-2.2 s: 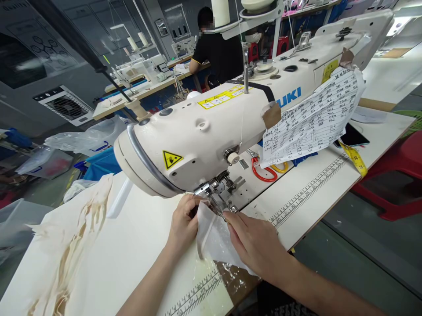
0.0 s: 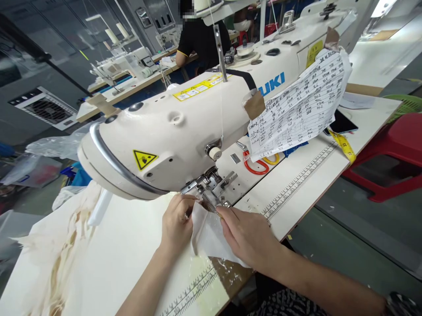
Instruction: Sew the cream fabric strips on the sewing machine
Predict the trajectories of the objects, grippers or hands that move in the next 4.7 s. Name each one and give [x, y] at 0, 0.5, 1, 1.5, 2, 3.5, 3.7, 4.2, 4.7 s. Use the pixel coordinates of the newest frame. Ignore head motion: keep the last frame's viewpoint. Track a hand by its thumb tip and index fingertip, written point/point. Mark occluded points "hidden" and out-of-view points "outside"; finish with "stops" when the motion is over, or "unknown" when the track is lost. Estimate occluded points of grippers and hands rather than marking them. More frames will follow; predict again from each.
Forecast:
sheer white fabric piece: [210, 234] [223, 252] [232, 251] [233, 246] [230, 240] [217, 221] [216, 216] [195, 202] [190, 198]
wooden-handled awl: [217, 212] [243, 244] [251, 251] [245, 242] [239, 232] [237, 233] [239, 234] [255, 224] [256, 224]
left hand: [196, 204]/[198, 208] [199, 214]/[211, 206] [212, 224]/[217, 203] [211, 219]/[213, 197] [214, 223]/[214, 200] [211, 219]/[212, 202] [219, 223]/[216, 205] [217, 225]/[216, 205] [220, 227]/[218, 205]
right hand: [225, 220]/[217, 212] [250, 244]/[238, 239] [266, 254]/[246, 243] [258, 245]/[241, 236] [250, 235]/[234, 229] [234, 236]/[224, 230] [239, 238]/[229, 232] [250, 225]/[247, 231] [251, 226]/[244, 227]

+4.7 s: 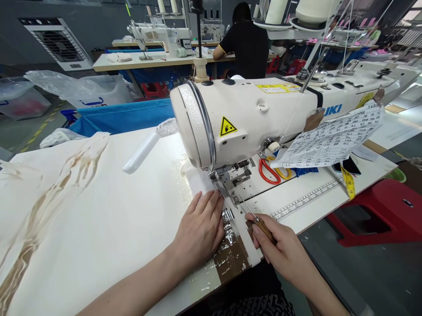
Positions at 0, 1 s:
sheer white fabric piece: [201, 183] [194, 173]
wooden-handled awl: [260, 225] [233, 228]
left hand: [223, 218]/[225, 198] [216, 205]/[221, 188]
right hand: [256, 225]/[246, 224] [228, 222]/[219, 216]

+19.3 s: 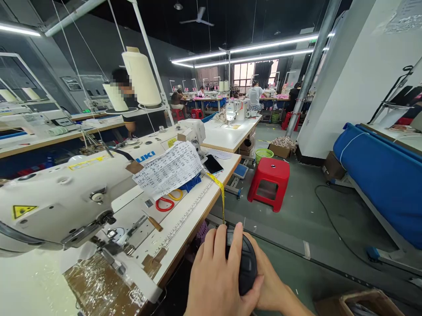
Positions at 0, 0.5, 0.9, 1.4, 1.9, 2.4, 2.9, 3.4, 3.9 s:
dark steel travel mug: [239, 274] [238, 269] [233, 263] [233, 259] [240, 258] [255, 292] [251, 297] [240, 270] [245, 270]
black mug lid: [237, 261] [236, 257] [231, 251] [232, 248] [236, 246] [255, 277] [256, 280] [237, 256] [256, 261]
left hand: [250, 267]/[240, 223] [250, 272]/[241, 223] [242, 253]/[233, 216] [246, 261]/[241, 217] [246, 255]/[243, 216] [261, 283]/[271, 268] [258, 292]/[280, 271] [245, 275]/[231, 238] [259, 284]/[243, 235]
right hand: [234, 281]/[233, 232] [232, 287]/[231, 230] [226, 282]/[227, 228] [233, 279]/[230, 228] [234, 284]/[231, 227] outside/[230, 281] outside/[237, 289] [241, 300]/[234, 237] [264, 298]/[247, 228]

